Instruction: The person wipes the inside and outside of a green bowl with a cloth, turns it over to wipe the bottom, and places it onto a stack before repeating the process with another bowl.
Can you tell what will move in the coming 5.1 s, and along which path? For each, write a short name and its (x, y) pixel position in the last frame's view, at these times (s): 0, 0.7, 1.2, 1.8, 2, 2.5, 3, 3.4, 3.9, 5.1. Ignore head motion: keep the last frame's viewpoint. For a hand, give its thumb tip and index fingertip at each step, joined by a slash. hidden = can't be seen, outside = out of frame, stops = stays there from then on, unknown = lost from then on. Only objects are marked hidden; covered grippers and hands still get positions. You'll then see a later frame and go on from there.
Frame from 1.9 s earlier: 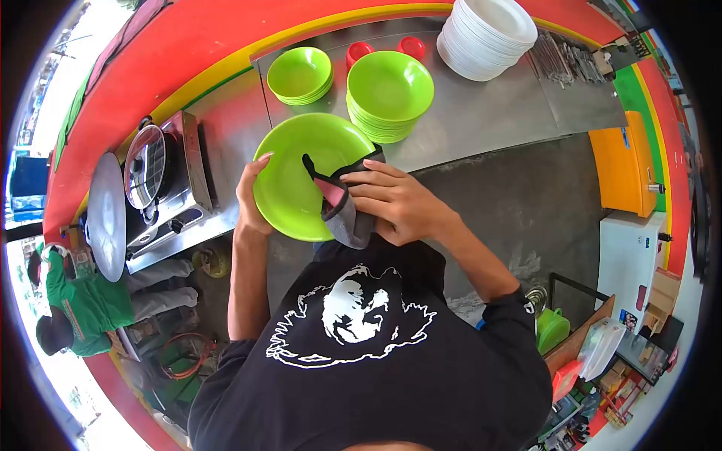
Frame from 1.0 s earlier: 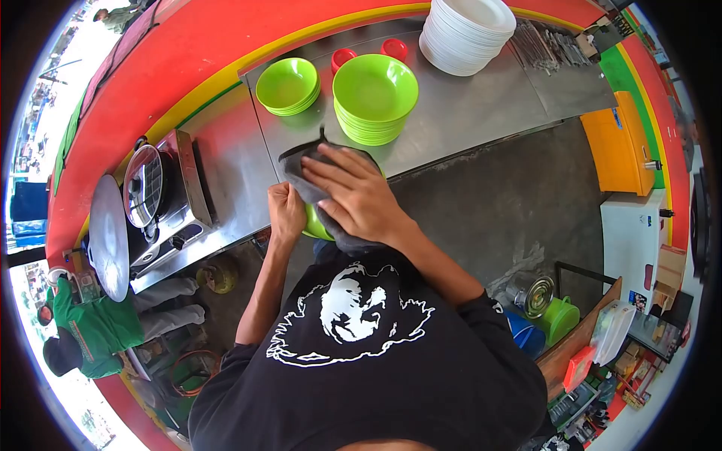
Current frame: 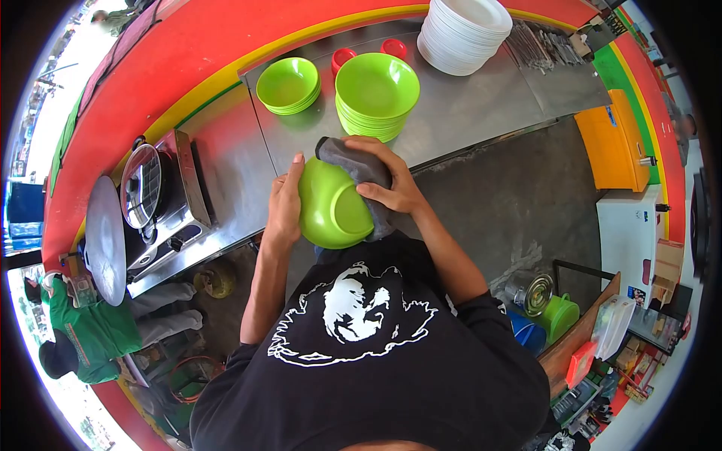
green plastic bowl: (333, 203) (332, 204) (335, 212) (337, 214) (341, 185) (360, 176) (316, 169) (295, 155) (324, 112) (376, 83)
gray and pink cloth: (364, 175) (365, 185) (344, 173) (344, 168) (369, 167) (362, 158) (369, 146) (322, 212) (345, 171) (411, 109)
left hand: (297, 155)/(322, 175) (306, 147)/(329, 164) (318, 163)/(333, 179) (316, 151)/(339, 169) (309, 145)/(333, 167) (312, 164)/(308, 186) (266, 162)/(277, 131) (250, 138)/(265, 125) (279, 93)/(294, 83) (346, 71)/(345, 61)
right hand: (356, 191)/(350, 146) (352, 194)/(335, 163) (344, 196)/(334, 167) (347, 193)/(331, 168) (368, 155)/(352, 135) (403, 151)/(357, 152) (361, 160)/(352, 163) (331, 165)/(333, 180) (361, 129)/(363, 136) (412, 86)/(416, 94)

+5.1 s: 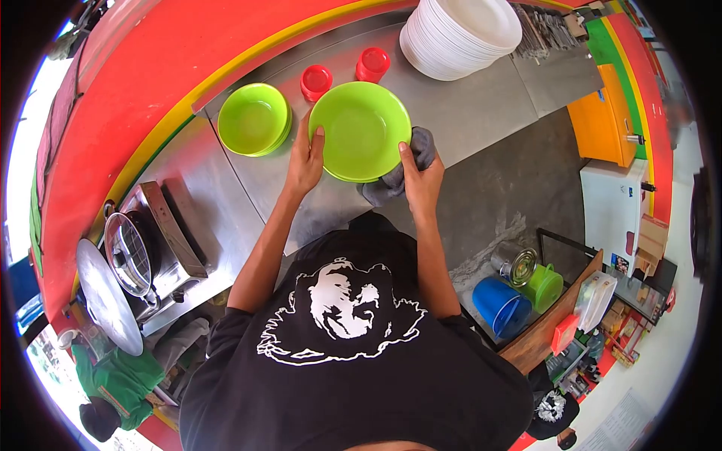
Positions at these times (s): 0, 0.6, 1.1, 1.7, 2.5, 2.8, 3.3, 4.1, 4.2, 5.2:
green plastic bowl: (253, 118) (253, 118) (253, 118) (253, 118) (247, 125) (231, 142) (223, 222) (230, 258) (224, 263) (225, 277)
gray and pink cloth: (404, 169) (413, 182) (289, 213) (283, 180) (275, 169) (271, 169) (250, 221) (249, 258) (240, 265) (243, 278)
left hand: (323, 127)/(319, 106) (277, 144)/(280, 124) (216, 193)/(226, 170) (206, 182)/(208, 165) (224, 140)/(213, 127) (208, 159)/(197, 146) (187, 222)/(205, 205) (191, 265)/(213, 244) (186, 269)/(204, 246) (198, 277)/(198, 261)
right hand: (405, 143)/(409, 144) (432, 158)/(430, 161) (295, 199)/(295, 192) (284, 147)/(289, 143) (272, 132)/(277, 111) (264, 156)/(265, 140) (267, 243)/(260, 223) (222, 308)/(240, 260) (226, 315)/(245, 270) (238, 321)/(244, 283)

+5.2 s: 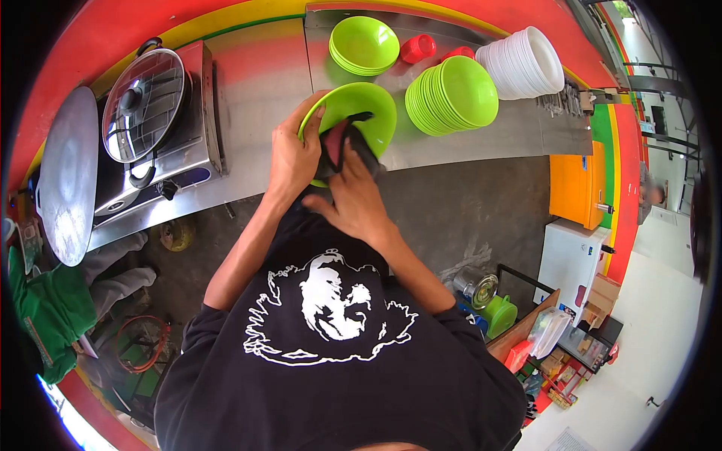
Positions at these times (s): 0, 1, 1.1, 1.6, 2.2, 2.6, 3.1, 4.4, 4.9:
green plastic bowl: (347, 127) (346, 127) (337, 123) (319, 98) (310, 106) (307, 117) (335, 119) (369, 139) (359, 132)
gray and pink cloth: (343, 150) (317, 166) (325, 151) (315, 146) (302, 151) (314, 148) (321, 160) (344, 173) (337, 168)
left hand: (320, 108)/(327, 94) (314, 112)/(324, 90) (303, 104)/(312, 86) (304, 120)/(297, 75) (291, 122)/(297, 75) (295, 122)/(304, 86) (308, 124)/(321, 95) (342, 137)/(348, 130) (336, 138)/(339, 114)
right hand: (304, 205)/(329, 162) (285, 218)/(293, 169) (312, 190)/(313, 154) (306, 180)/(299, 153) (288, 183)/(284, 166) (310, 176)/(302, 155) (319, 181)/(316, 158) (340, 192)/(343, 179) (330, 185)/(335, 180)

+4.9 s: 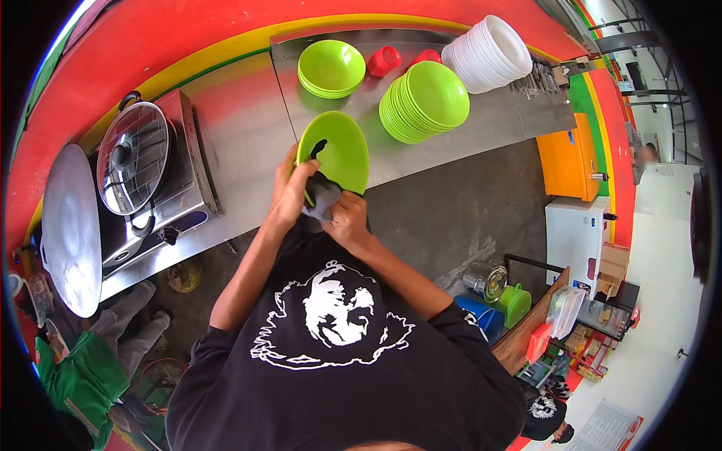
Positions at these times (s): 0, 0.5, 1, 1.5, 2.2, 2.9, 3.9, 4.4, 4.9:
green plastic bowl: (333, 159) (321, 154) (302, 158) (281, 167) (294, 190) (283, 166) (304, 176) (331, 175) (303, 212)
gray and pink cloth: (322, 194) (316, 189) (294, 200) (299, 197) (327, 208) (318, 186) (330, 187) (339, 225) (323, 178)
left hand: (314, 167)/(314, 143) (313, 160)/(303, 128) (282, 159)/(286, 134) (237, 149)/(266, 151) (250, 160)/(280, 178) (223, 149)/(264, 154) (269, 146)/(288, 183) (287, 157)/(306, 181) (305, 165)/(304, 189)
right hand: (317, 211)/(321, 205) (297, 203)/(304, 199) (296, 224)/(290, 203) (316, 216)/(310, 204) (332, 183)/(332, 160) (301, 208)/(331, 162) (329, 160)/(333, 128) (381, 148)/(351, 142) (309, 177)/(319, 161)

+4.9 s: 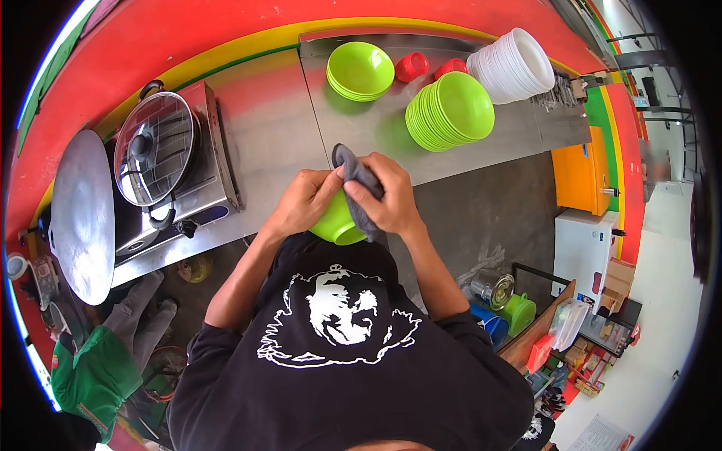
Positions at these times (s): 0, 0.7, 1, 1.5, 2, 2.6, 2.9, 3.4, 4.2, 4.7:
green plastic bowl: (337, 218) (364, 173) (356, 206) (382, 152) (407, 204) (455, 166) (479, 121) (469, 107) stops
gray and pink cloth: (360, 186) (386, 224) (386, 190) (378, 215) (430, 169) (507, 161) (523, 133) (506, 112) (514, 110) (494, 114)
left hand: (343, 171)/(337, 194) (323, 142)/(345, 155) (357, 160)/(358, 178) (318, 150)/(350, 177) (380, 162)/(382, 174) (453, 129)/(455, 121) (480, 95)/(470, 83) (466, 89)/(453, 74) (453, 95)/(439, 82) (410, 96)/(392, 90)
right hand: (347, 184)/(356, 168) (418, 147)/(396, 144) (386, 164)/(385, 169) (438, 157)/(411, 139) (453, 173)/(431, 173) (501, 160)/(493, 161) (518, 128)/(512, 129) (501, 107)/(498, 108) (516, 102)/(512, 101) (498, 117)/(490, 108)

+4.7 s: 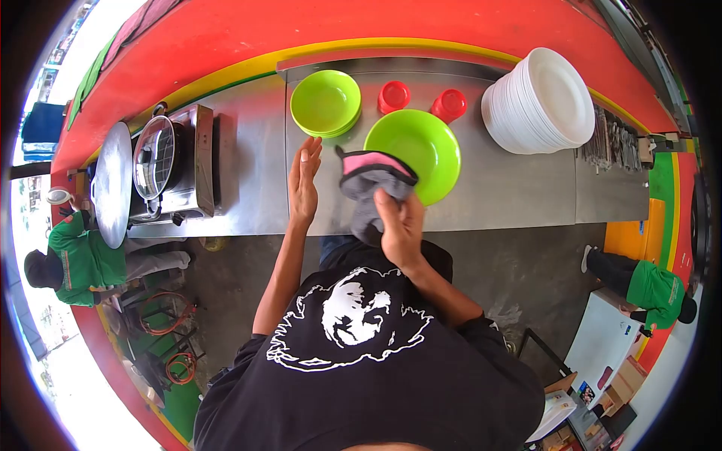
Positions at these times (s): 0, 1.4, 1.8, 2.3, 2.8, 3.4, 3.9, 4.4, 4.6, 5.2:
green plastic bowl: (325, 101) (322, 99) (288, 144) (267, 179) (250, 183) (251, 194) (250, 191) (246, 188) (243, 186) (237, 183)
gray and pink cloth: (375, 189) (322, 150) (323, 154) (287, 149) (224, 204) (236, 206) (241, 189) (231, 182) (230, 189) (228, 194)
left hand: (303, 153)/(310, 139) (287, 96)/(288, 83) (248, 141)/(261, 130) (234, 168)/(248, 161) (219, 177)/(242, 171) (207, 178)/(231, 176) (213, 177)/(235, 180) (207, 171)/(234, 173) (203, 172)/(228, 175) (201, 170)/(221, 167)
right hand: (380, 194)/(373, 179) (352, 111)/(353, 104) (327, 149)/(318, 148) (293, 178)/(297, 159) (218, 234)/(225, 225) (217, 255)/(237, 214) (216, 228)/(246, 185) (200, 227)/(231, 183) (202, 242)/(231, 196) (206, 240)/(228, 203)

